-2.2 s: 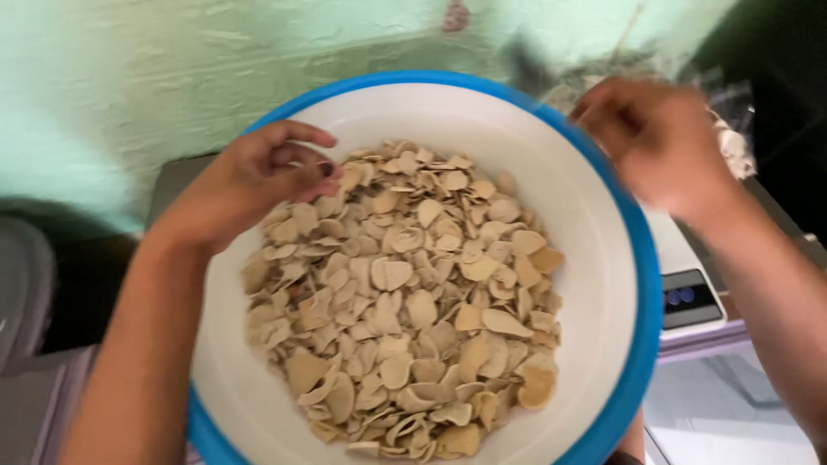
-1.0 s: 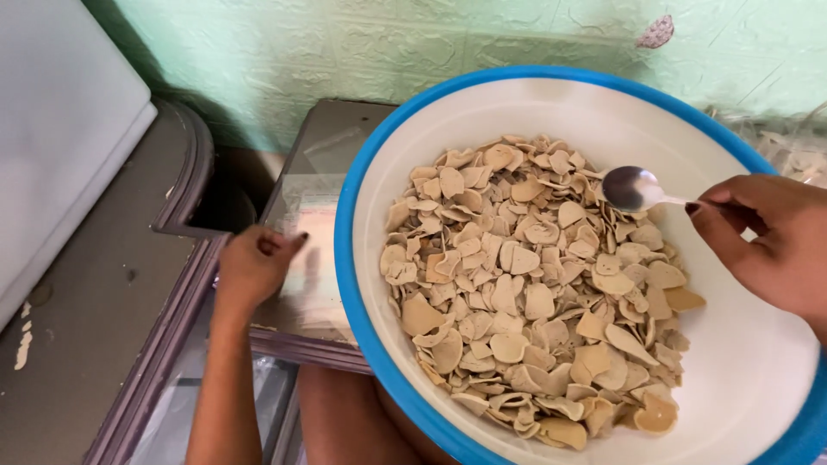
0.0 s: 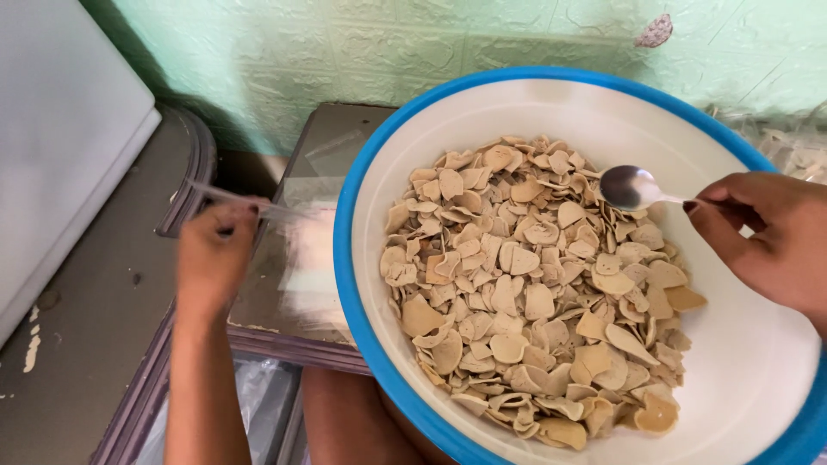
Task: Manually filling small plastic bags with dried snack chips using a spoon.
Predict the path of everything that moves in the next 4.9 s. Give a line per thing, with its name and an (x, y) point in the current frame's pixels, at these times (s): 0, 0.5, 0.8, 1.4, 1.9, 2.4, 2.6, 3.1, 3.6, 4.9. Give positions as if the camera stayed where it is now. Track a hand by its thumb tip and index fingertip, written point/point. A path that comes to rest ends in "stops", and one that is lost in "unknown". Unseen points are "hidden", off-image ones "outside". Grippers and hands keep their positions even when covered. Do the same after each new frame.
metal spoon: (662, 196) (772, 22) (754, 49) (709, 88) (737, 77) (664, 116) (678, 123) (669, 126) (698, 105) (731, 85)
small clear plastic bag: (265, 239) (561, 81) (638, 129) (614, 149) (617, 146) (600, 167) (599, 169) (597, 178) (603, 163) (601, 138)
left hand: (248, 213)/(265, 205) (539, 118)/(517, 120) (592, 156)/(578, 134) (581, 182)/(594, 128) (581, 158)/(600, 97) (584, 164)/(604, 103) (581, 172)/(601, 109) (591, 189)/(612, 122) (593, 159)/(588, 123) (568, 195)/(563, 158)
right hand: (694, 202)/(700, 209) (756, 63)/(743, 85) (713, 90)/(697, 96) (659, 143)/(659, 143) (679, 119)/(681, 128) (640, 153)/(667, 151) (640, 152)/(641, 129) (629, 181)/(617, 136) (651, 164)/(647, 107) (668, 135)/(673, 85)

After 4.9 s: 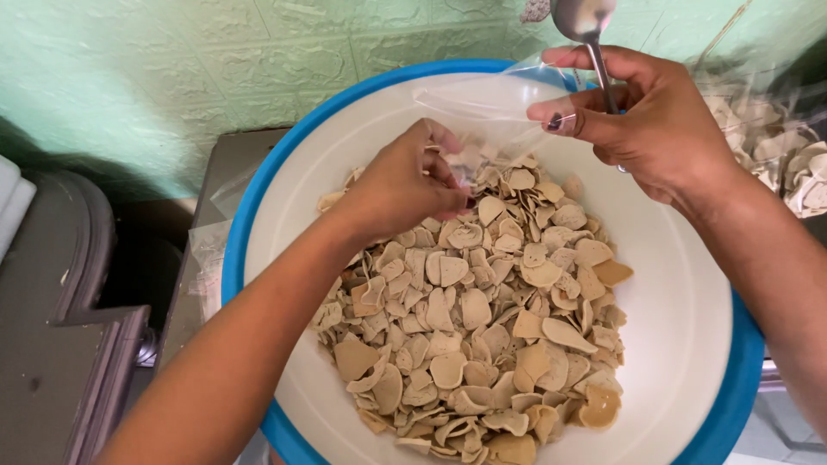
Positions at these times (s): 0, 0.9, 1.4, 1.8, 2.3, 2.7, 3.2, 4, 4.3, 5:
metal spoon: (596, 54) (498, 136) (511, 144) (567, 75) (537, 99) (530, 104) (526, 101) hidden hidden (462, 257)
small clear plastic bag: (488, 129) (473, 182) (478, 197) (481, 192) (485, 194) (487, 195) (488, 197) (476, 153) stops
left hand: (468, 195)/(457, 156) (490, 245)/(467, 141) (487, 264)/(519, 167) (475, 256)/(509, 177) (475, 255)/(503, 162) (476, 255)/(511, 161) (473, 261)/(507, 161) (461, 224)/(496, 124) stops
right hand: (548, 117)/(544, 62) (509, 208)/(490, 145) (515, 217)/(491, 150) (534, 141)/(530, 109) (541, 161)/(535, 156) (535, 153)/(533, 151) (552, 154)/(521, 141) (503, 200)/(515, 189) (513, 209)/(511, 195) (493, 242)/(485, 214)

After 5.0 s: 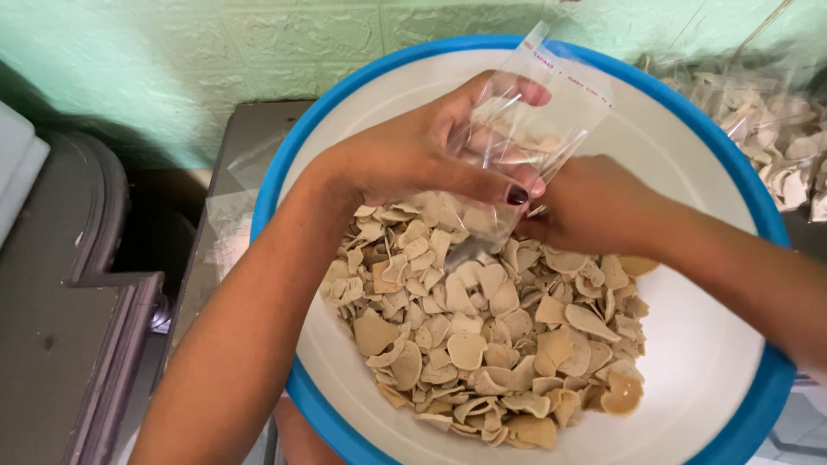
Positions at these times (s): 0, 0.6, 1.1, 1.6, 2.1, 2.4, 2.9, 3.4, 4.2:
metal spoon: (485, 243) (505, 248) (516, 269) (521, 270) (566, 181) (579, 156) (525, 129) (571, 110) (490, 214)
small clear plastic bag: (519, 136) (514, 133) (512, 125) (492, 110) (445, 144) (453, 180) (500, 162) (492, 119) (495, 110)
left hand: (512, 199)/(542, 105) (507, 196)/(536, 109) (506, 194)/(538, 106) (491, 177)/(509, 91) (448, 200)/(445, 122) (448, 231)/(465, 154) (492, 205)/(506, 126) (501, 162)/(503, 81) (502, 166)/(504, 69)
right hand: (518, 229)/(511, 200) (527, 240)/(526, 241) (522, 272)/(526, 277) (515, 246)/(557, 246) (591, 143)/(628, 169) (606, 123)/(634, 152) (594, 115)/(572, 115) (633, 114)/(618, 109) (524, 207)/(511, 207)

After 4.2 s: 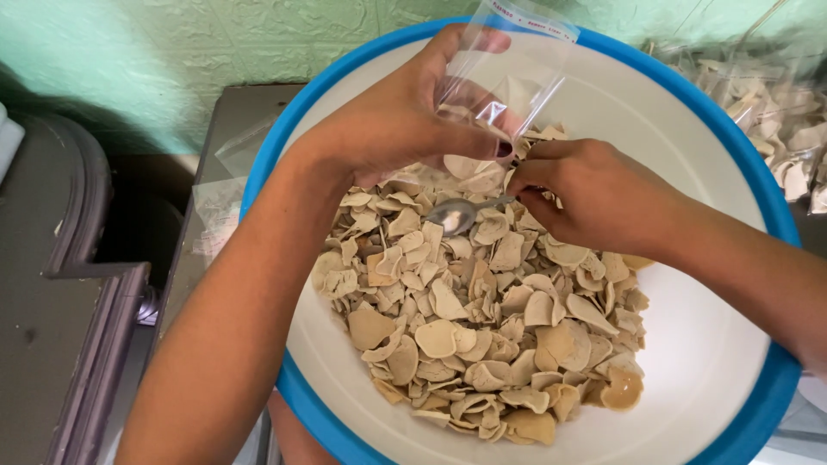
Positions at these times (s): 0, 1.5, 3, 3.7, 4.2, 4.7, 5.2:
metal spoon: (488, 204) (500, 228) hidden (569, 225) (567, 248) (584, 264) (574, 293)
small clear plastic bag: (498, 93) (470, 76) (449, 62) (473, 80) stops
left hand: (504, 153)/(507, 48) (486, 125)/(479, 30) (473, 80)/(454, 4) (496, 122)/(494, 37) (488, 120)/(492, 43) stops
right hand: (524, 197)/(510, 197) (512, 175)/(520, 191) outside (646, 202)/(603, 204) (632, 211)/(597, 221) (666, 220)/(618, 230) (611, 254)/(589, 272)

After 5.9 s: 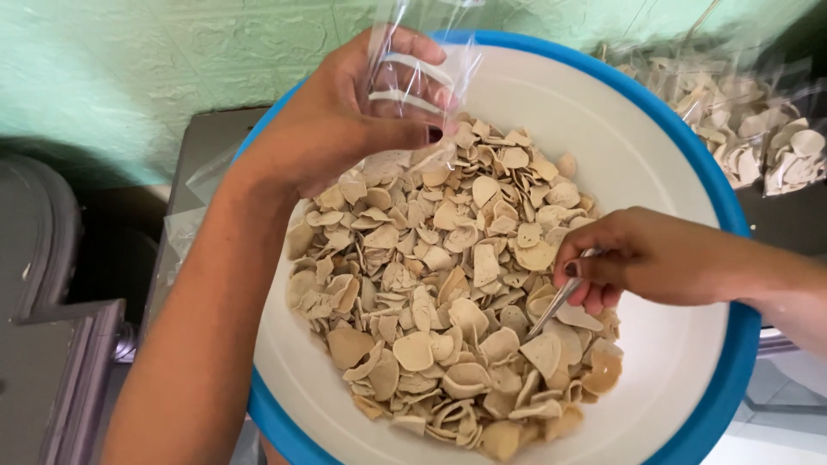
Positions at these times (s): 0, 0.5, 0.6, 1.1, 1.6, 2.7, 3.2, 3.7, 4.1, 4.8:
metal spoon: (543, 318) (556, 311) (566, 290) (629, 109) (509, 89) (524, 234) (503, 276) (511, 299) (516, 299) (509, 282)
small clear plastic bag: (416, 90) (421, 89) (426, 83) (442, 115) (451, 124) (418, 93) (433, 97) (428, 95) (431, 90) (427, 96)
left hand: (436, 139)/(432, 62) (433, 145)/(436, 69) (433, 145)/(436, 73) (434, 178)/(452, 107) (451, 188)/(464, 111) (438, 116)/(440, 50) (444, 129)/(446, 52) (445, 135)/(409, 9) (447, 151)/(414, 6) (446, 143)/(424, 31)
right hand: (576, 268)/(558, 292) (612, 241)/(585, 264) (623, 222)/(595, 246) (768, 21)/(735, 63) outside/(581, 37) (576, 176)/(547, 195) (536, 221)/(517, 245) (538, 235)/(527, 264) (535, 234)/(540, 268) (543, 207)/(526, 239)

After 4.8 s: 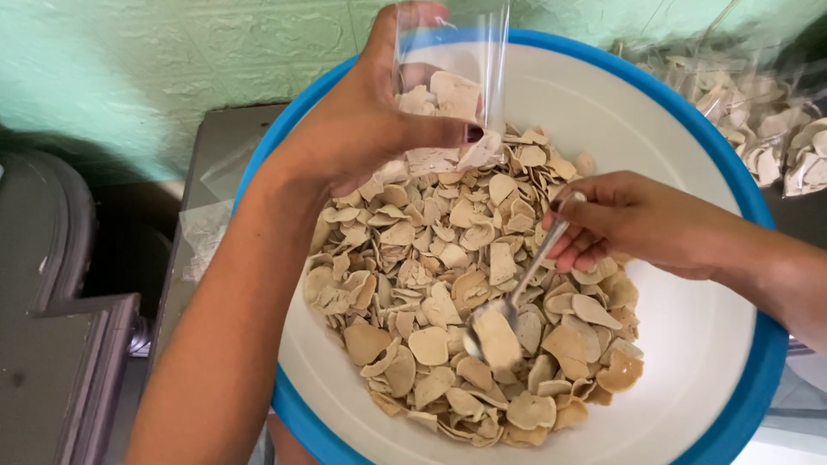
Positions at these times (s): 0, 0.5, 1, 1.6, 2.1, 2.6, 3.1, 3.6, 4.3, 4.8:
metal spoon: (525, 280) (520, 268) (505, 279) (511, 307) (524, 276) (642, 139) (609, 67) (544, 70) (590, 4) (584, 171)
small clear plastic bag: (450, 90) (448, 90) (449, 92) (450, 97) (447, 93) (469, 109) (488, 145) (487, 129) (480, 105) (476, 99)
left hand: (468, 138)/(448, 24) (467, 138)/(447, 25) (469, 134)/(449, 28) (472, 137)/(448, 32) (465, 143)/(446, 26) (464, 186)/(478, 65) (468, 215)/(495, 119) (470, 199)/(499, 95) (474, 166)/(495, 113) (477, 167)/(494, 99)
right hand: (561, 205)/(542, 236) (561, 199)/(541, 229) (546, 218)/(528, 241) (535, 247)/(522, 275) (572, 204)/(544, 232) (766, 50)/(734, 69) outside/(694, 1) outside/(628, 5) (822, 19)/(791, 51) (663, 198)/(617, 168)

